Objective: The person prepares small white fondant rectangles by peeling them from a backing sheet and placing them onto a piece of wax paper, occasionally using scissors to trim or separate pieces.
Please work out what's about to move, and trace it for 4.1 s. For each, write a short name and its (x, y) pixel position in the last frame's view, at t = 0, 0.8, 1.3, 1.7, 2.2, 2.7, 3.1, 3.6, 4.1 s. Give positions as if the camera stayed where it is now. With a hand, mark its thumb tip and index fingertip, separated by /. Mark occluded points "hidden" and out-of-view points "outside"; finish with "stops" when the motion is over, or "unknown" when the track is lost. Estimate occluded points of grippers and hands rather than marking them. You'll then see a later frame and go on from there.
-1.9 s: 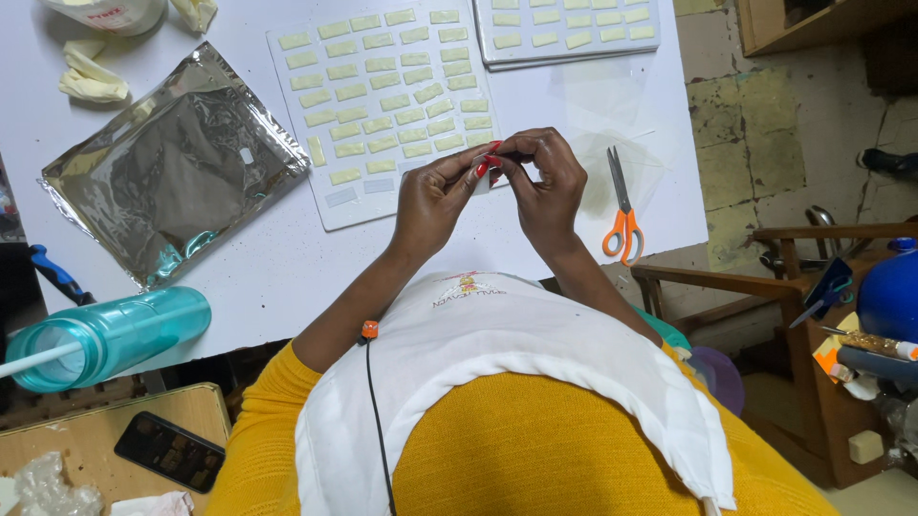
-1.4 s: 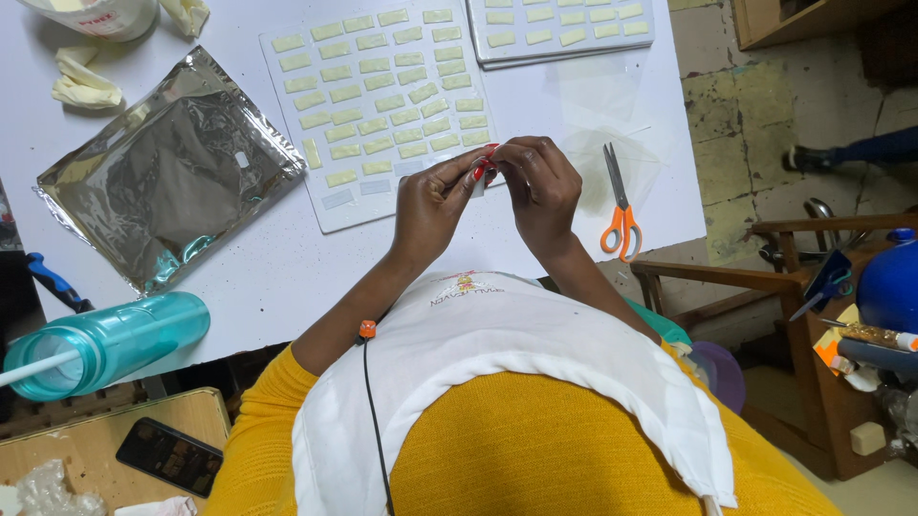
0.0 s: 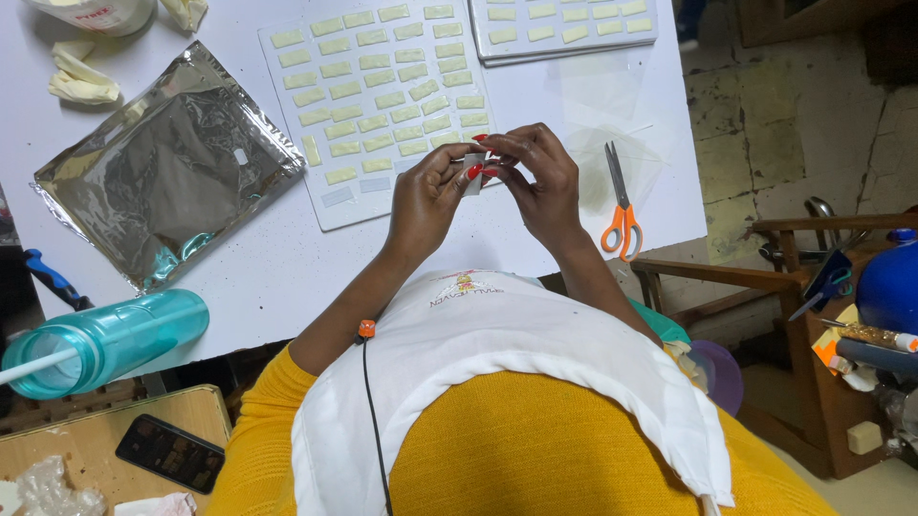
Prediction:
small translucent grey strip: (475, 171) (478, 169) (468, 158) (451, 143) (467, 182) (467, 184) (479, 163) stops
left hand: (470, 168)/(480, 145) (475, 173)/(484, 149) (457, 155)/(459, 152) (434, 156)/(434, 142) (453, 186)/(451, 177) (444, 192)/(438, 174) (443, 193)/(439, 174) (451, 191)/(450, 170) (451, 190)/(455, 169)
right hand: (487, 161)/(482, 146) (485, 168)/(487, 160) (525, 148)/(529, 143) (599, 184)/(599, 177) (477, 170)/(474, 167) (488, 172)/(488, 164) (502, 162)/(504, 155) (551, 183)/(566, 170) (573, 171)/(575, 171)

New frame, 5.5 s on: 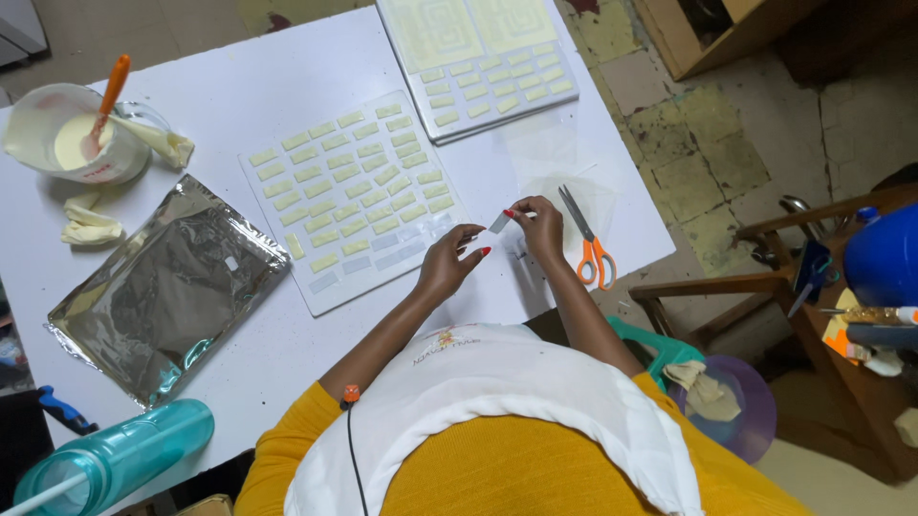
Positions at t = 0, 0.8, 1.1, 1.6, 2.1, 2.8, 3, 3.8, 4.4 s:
small translucent grey strip: (499, 224) (432, 228) (434, 227) (430, 224) (446, 239) (420, 235) (340, 245) (334, 292) hidden
left hand: (483, 252)/(482, 228) (429, 223)/(425, 204) (432, 226)/(425, 203) (427, 228)/(420, 199) (441, 238)/(440, 204) (417, 236)/(408, 208) (345, 240)/(345, 221) (343, 295)/(329, 285) (404, 290)/(393, 258)
right hand: (513, 212)/(513, 211) (438, 205)/(438, 208) (438, 203)/(438, 211) (438, 207)/(435, 215) (449, 225)/(452, 221) (428, 244)/(440, 247) (438, 238)/(444, 248) (533, 218)/(530, 210) (453, 268)/(438, 243)

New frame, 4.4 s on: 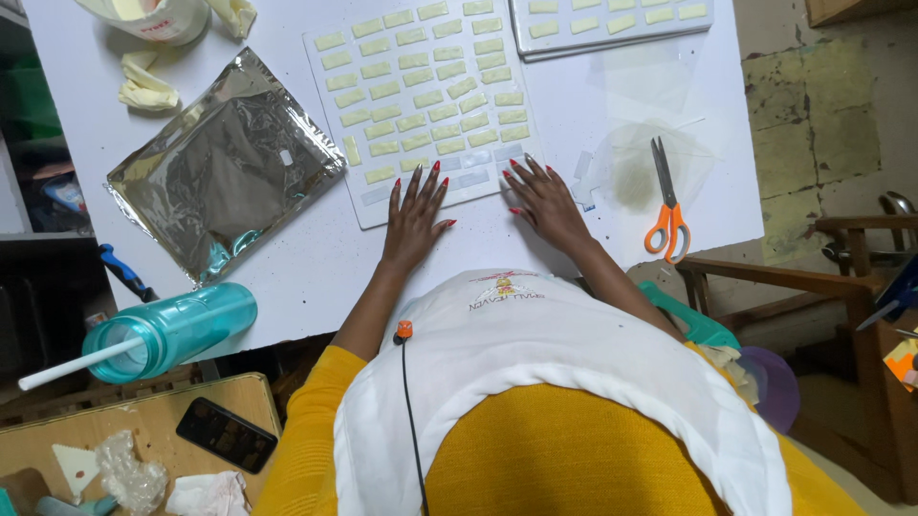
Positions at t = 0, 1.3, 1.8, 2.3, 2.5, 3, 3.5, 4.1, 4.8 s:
left hand: (453, 220)/(447, 183) (469, 200)/(469, 165) (479, 195)/(485, 157) (481, 205)/(490, 172) (468, 200)/(473, 165) (449, 219)/(451, 187) (391, 220)/(382, 192) (409, 217)/(403, 187) (407, 225)/(409, 198)
right hand: (510, 208)/(500, 177) (516, 183)/(516, 151) (516, 184)/(514, 153) (517, 194)/(509, 168) (522, 193)/(514, 167) (520, 199)/(511, 173) (524, 199)/(517, 175) (533, 197)/(529, 168) (533, 198)/(530, 169)

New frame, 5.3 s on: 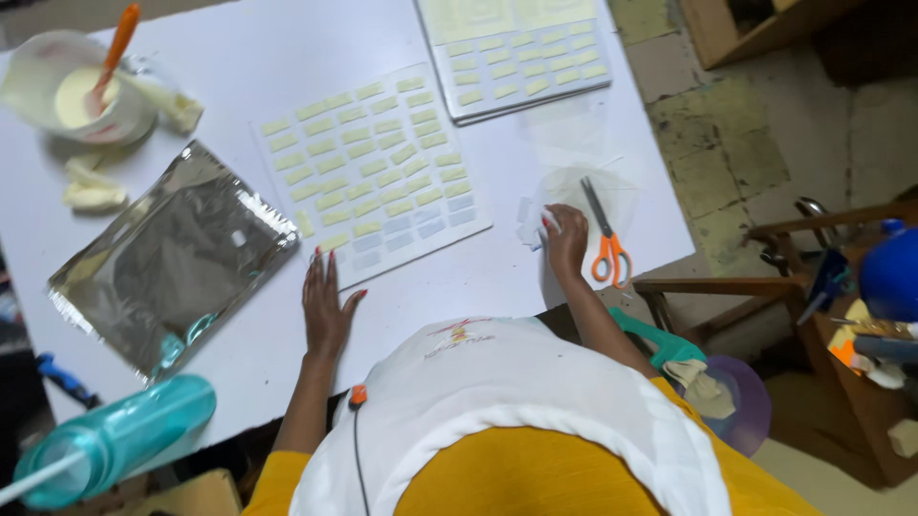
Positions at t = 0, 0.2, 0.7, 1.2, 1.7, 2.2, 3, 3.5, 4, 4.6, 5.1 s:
left hand: (365, 290)/(331, 253) (366, 280)/(327, 244) (372, 229)/(377, 206) (348, 208)/(368, 182) (344, 226)/(325, 195) (335, 235)/(327, 203) (343, 227)/(329, 201) (385, 224)/(344, 199) (396, 234)/(364, 196) (402, 218)/(334, 182) (404, 216)/(362, 185)
right hand: (547, 224)/(549, 210) (540, 224)/(537, 211) (524, 241)/(530, 223) (460, 235)/(452, 196) (402, 276)/(379, 280) (390, 281)/(367, 272) (406, 252)/(378, 240) (407, 246)/(391, 230) (406, 245)/(396, 232) (416, 230)/(403, 209) (400, 237)/(395, 236)

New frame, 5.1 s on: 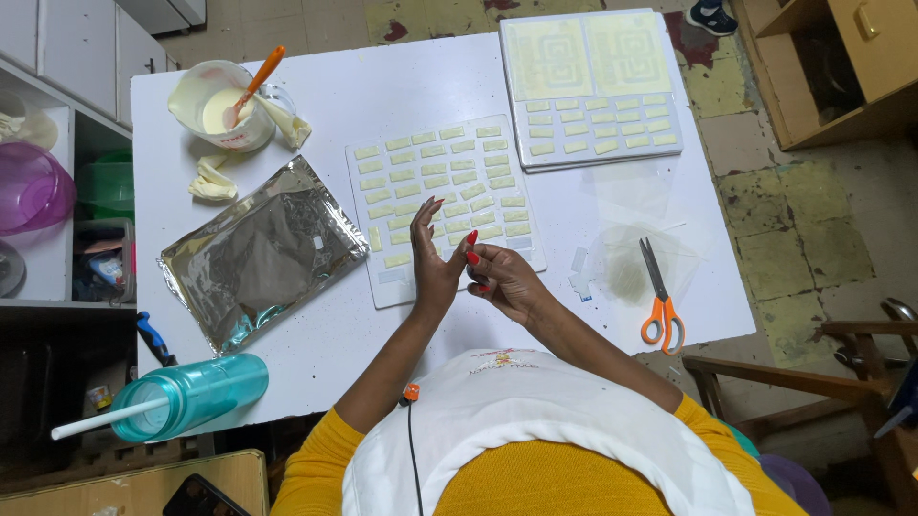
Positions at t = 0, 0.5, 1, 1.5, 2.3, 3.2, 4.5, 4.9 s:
white board with rows of fondant rectangles: (442, 209) (442, 209) (442, 209) (439, 207) (436, 192) (464, 191) stops
small translucent grey strip: hidden hidden hidden hidden hidden (599, 269) (506, 258) (507, 261)
left hand: (472, 239)/(440, 206) (473, 238)/(439, 203) (462, 247)/(431, 214) (405, 271)/(375, 229) (393, 291)/(361, 254) (421, 290)/(405, 259) (507, 257)/(508, 229) (498, 254)/(501, 232)
right hand: (466, 257)/(461, 255) (465, 256)/(467, 256) (472, 263)/(467, 250) (520, 285)/(536, 240) (515, 262)/(532, 223) (598, 274)/(597, 259) (510, 244)/(513, 237) (514, 242)/(514, 239)

